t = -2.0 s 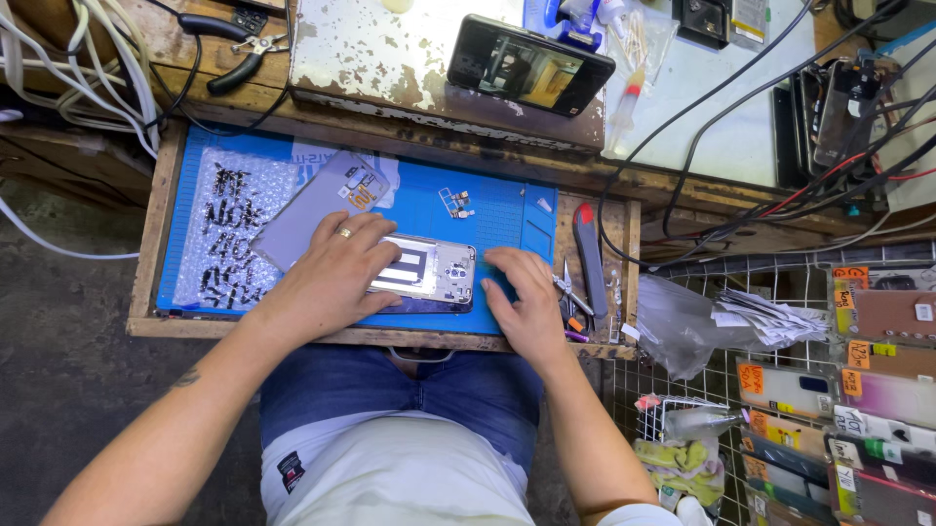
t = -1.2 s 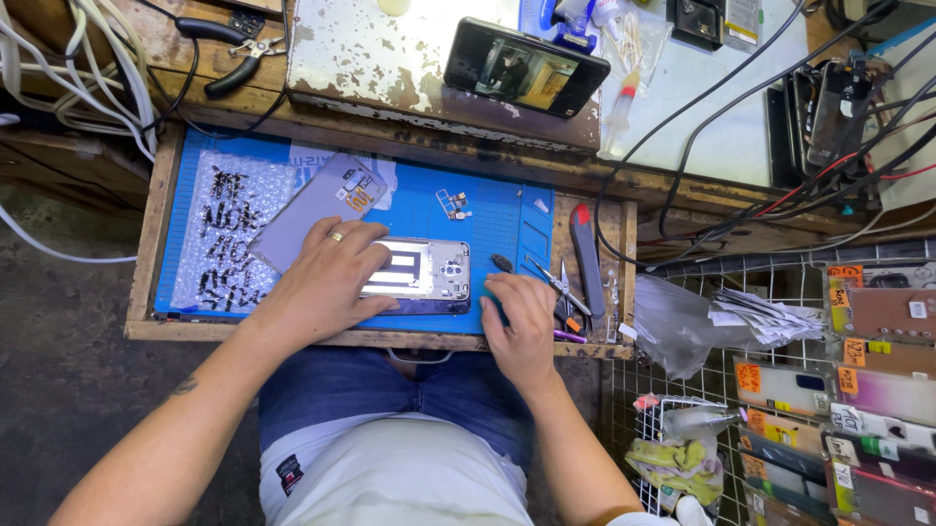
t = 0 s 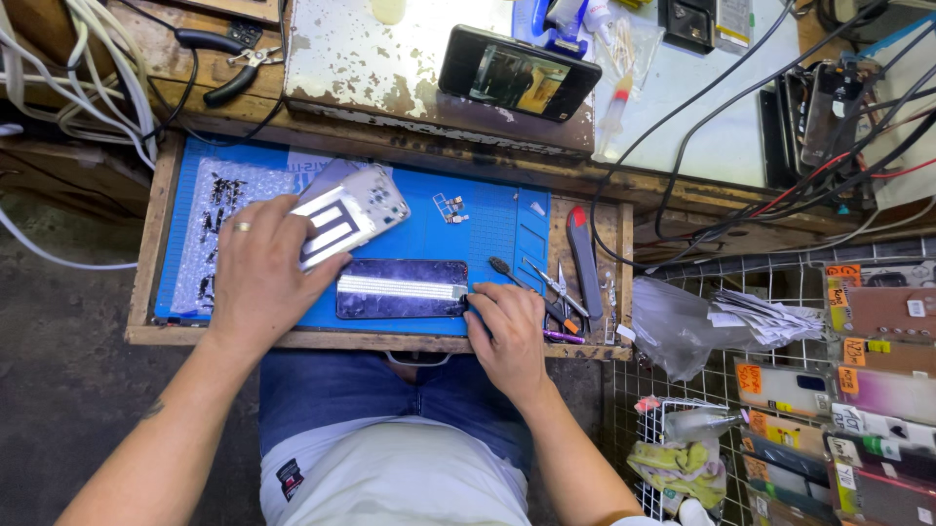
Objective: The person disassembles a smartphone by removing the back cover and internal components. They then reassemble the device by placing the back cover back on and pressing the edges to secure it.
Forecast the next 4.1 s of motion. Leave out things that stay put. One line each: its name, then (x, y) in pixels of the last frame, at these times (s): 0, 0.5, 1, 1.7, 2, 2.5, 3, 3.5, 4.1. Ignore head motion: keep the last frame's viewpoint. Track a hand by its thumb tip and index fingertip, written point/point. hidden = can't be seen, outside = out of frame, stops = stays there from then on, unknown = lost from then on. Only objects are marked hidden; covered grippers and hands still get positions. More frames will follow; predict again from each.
silver phone midframe: (342, 218) (312, 208) (286, 242) (402, 273) (405, 273) (405, 274) (404, 278) (408, 275) (409, 272)
left hand: (345, 262)/(307, 234) (317, 251)/(277, 224) (288, 288)/(245, 263) (348, 281)/(351, 260) (348, 285)/(349, 243) (349, 285)/(352, 242) (341, 265)/(347, 262) (345, 262)/(350, 260) (348, 269)/(355, 266)
right hand: (467, 316)/(471, 297) (446, 326)/(451, 284) (398, 293)/(397, 244) (460, 282)/(461, 261) (460, 286)/(473, 245) (462, 287)/(474, 244) (460, 287)/(473, 243) (462, 285)/(478, 245) (465, 276)/(474, 248)

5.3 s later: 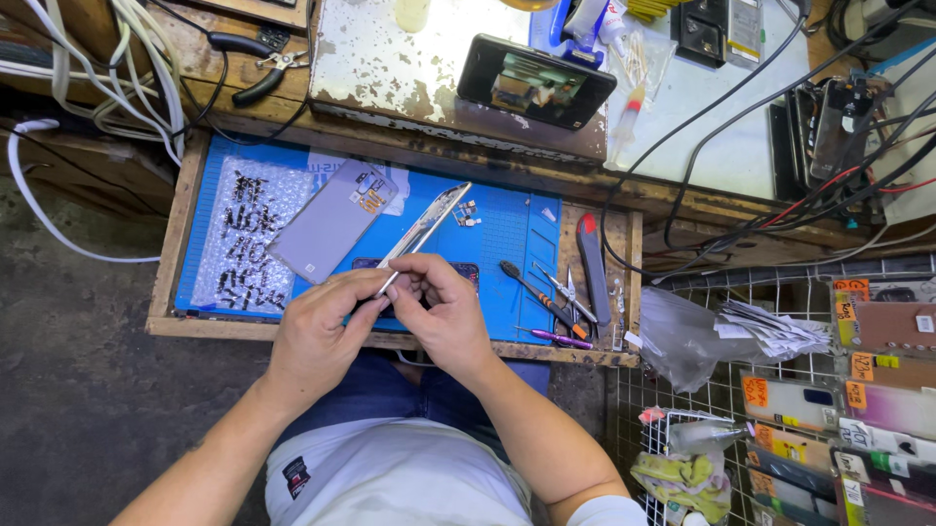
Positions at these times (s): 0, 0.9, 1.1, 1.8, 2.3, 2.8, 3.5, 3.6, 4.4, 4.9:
silver phone midframe: (424, 234) (419, 235) (417, 233) (421, 234) (409, 237) (403, 233) (411, 238) (413, 239) (456, 271) (449, 284)
left hand: (380, 300)/(388, 278) (377, 291)/(385, 268) (378, 291)/(386, 270) (382, 290)/(390, 267) (361, 276)/(367, 255) (349, 267)/(354, 246) (352, 267)/(358, 246) (355, 267)/(362, 246) (432, 364)/(441, 329) (415, 322)/(417, 284)
right hand: (392, 292)/(392, 265) (397, 292)/(402, 258) (394, 287)/(397, 272) (396, 280)/(398, 276) (402, 281)/(402, 277) (473, 305)/(473, 310) (487, 385)/(486, 375) (488, 381)/(483, 371) (474, 298)/(466, 281) (470, 301)/(461, 278)

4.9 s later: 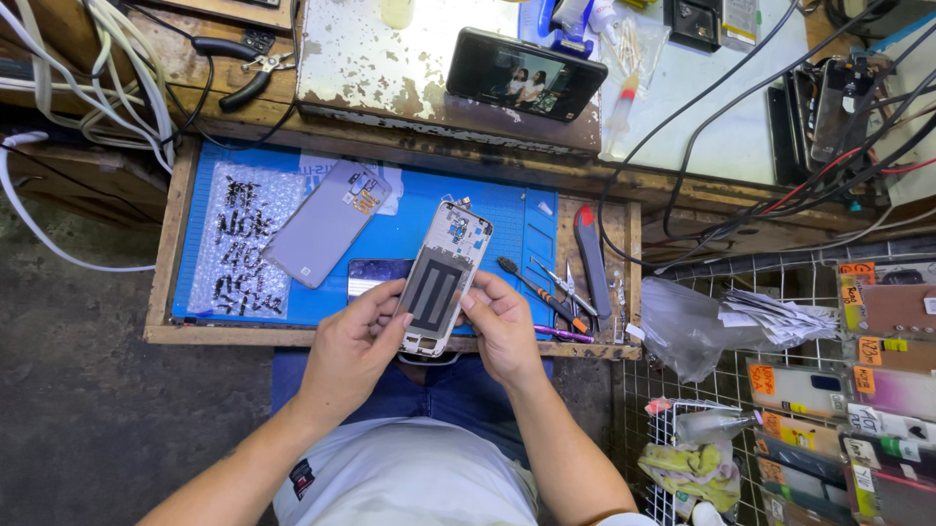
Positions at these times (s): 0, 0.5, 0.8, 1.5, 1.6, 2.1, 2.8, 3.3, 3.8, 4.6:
silver phone midframe: (442, 279) (444, 282) (440, 282) (463, 278) (464, 278) (451, 283) (429, 280) (430, 282) (459, 283) (429, 281)
pale lavender phone back cover: (328, 224) (328, 224) (328, 224) (343, 213) (343, 213) (343, 236) (378, 251) (387, 264) (387, 258) hidden
left hand: (408, 320)/(409, 281) (418, 332)/(417, 293) (399, 303)/(409, 287) (344, 258)/(305, 202) (343, 259)/(305, 200) (316, 245)/(303, 221) (349, 261)/(350, 258) (372, 285)/(371, 276) (353, 273)/(380, 254) (387, 293)/(402, 285)
right hand: (465, 295)/(456, 273) (464, 294)/(459, 272) (468, 305)/(466, 276) (488, 302)/(489, 274) (488, 303)/(489, 274) (474, 304)/(474, 279) (454, 302)/(453, 275) (455, 304)/(456, 274) (484, 303)/(484, 275) (454, 299)/(456, 270)

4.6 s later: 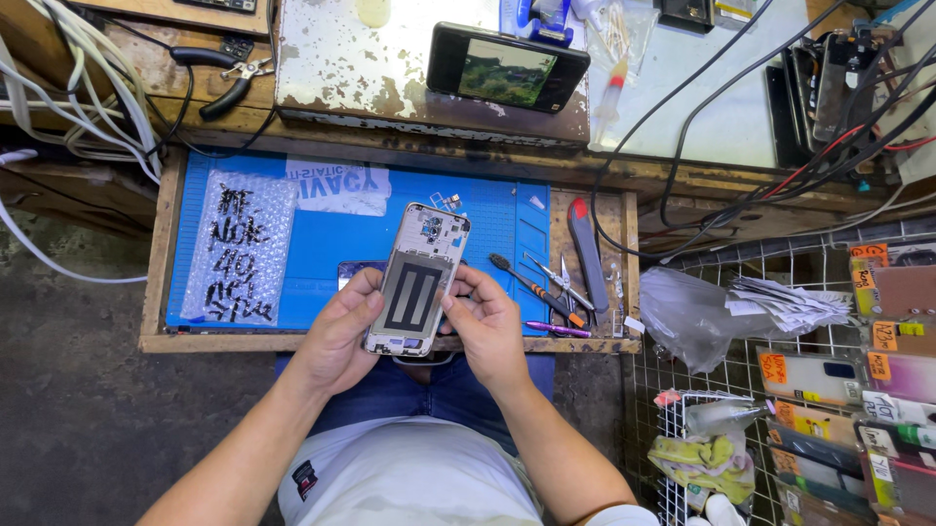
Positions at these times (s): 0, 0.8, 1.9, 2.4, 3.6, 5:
left hand: (375, 294)/(391, 286) (388, 299)/(398, 281) (427, 333)/(383, 272) (434, 334)/(394, 265) (429, 344)/(404, 267) (363, 289)/(358, 267)
right hand: (445, 298)/(447, 268) (447, 304)/(454, 271) (474, 259)/(467, 241) (471, 264)/(468, 242) (475, 269)/(471, 243) (500, 252)/(497, 239)

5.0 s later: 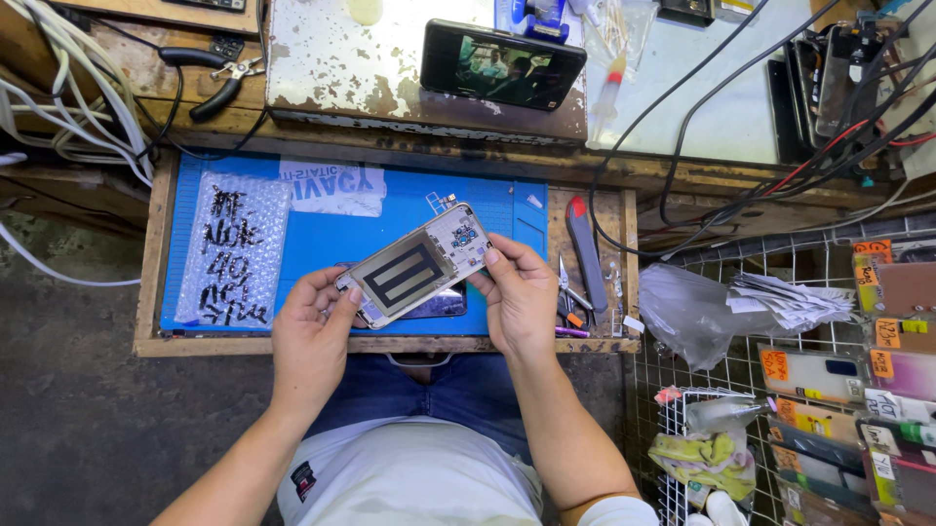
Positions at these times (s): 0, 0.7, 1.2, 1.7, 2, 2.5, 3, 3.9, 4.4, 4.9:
silver phone midframe: (415, 267) (416, 271) (417, 272) (418, 272) (420, 274) (412, 283) (418, 300) hidden hidden hidden
left hand: (356, 291)/(351, 269) (358, 296)/(341, 258) (389, 328)/(351, 258) (387, 328)/(347, 254) (387, 333)/(353, 259) (399, 334)/(379, 255) (401, 347)/(387, 270) (369, 299)/(408, 308) (360, 292)/(419, 287) (354, 285)/(419, 288)
right hand: (493, 251)/(490, 238) (501, 255)/(490, 248) (502, 256)/(491, 248) (500, 258)/(491, 250) (500, 258)/(492, 253) (487, 264)/(477, 258) (478, 269)/(462, 255) (461, 256)/(462, 238) (456, 269)/(464, 224) (454, 276)/(457, 232)

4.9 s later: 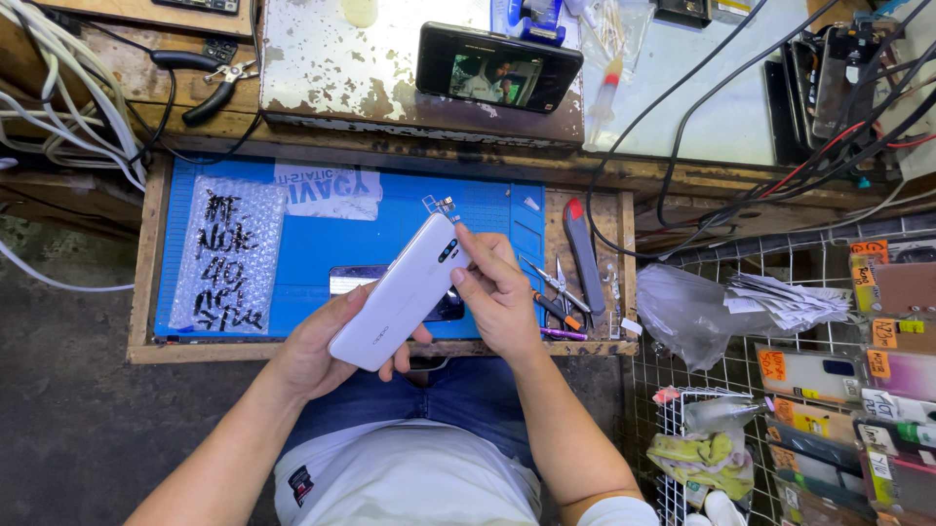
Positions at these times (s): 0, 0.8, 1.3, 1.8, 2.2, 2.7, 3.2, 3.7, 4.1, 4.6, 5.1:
pale lavender phone back cover: (399, 292) (409, 290) (421, 301) (422, 308) (420, 307) (412, 315) (415, 315) (432, 290) (429, 290) (426, 299) (422, 300)
left hand: (354, 285)/(419, 288) (398, 297)/(409, 293) (407, 314)/(407, 312) (410, 319)/(409, 319) (405, 316)/(405, 312) (397, 317)/(402, 315) (408, 339)/(406, 300) (449, 291)/(434, 268) (449, 284)/(442, 271) (432, 282)/(429, 272) (426, 278)/(432, 272)
right hand: (454, 275)/(457, 232) (453, 277)/(457, 235) (465, 257)/(453, 242) (466, 263)/(458, 253) (473, 266)/(461, 251) (472, 276)/(463, 265) (471, 279)/(467, 268) (481, 286)/(476, 272) (472, 295)/(465, 278) (467, 292)/(465, 275) (460, 283)/(459, 268)

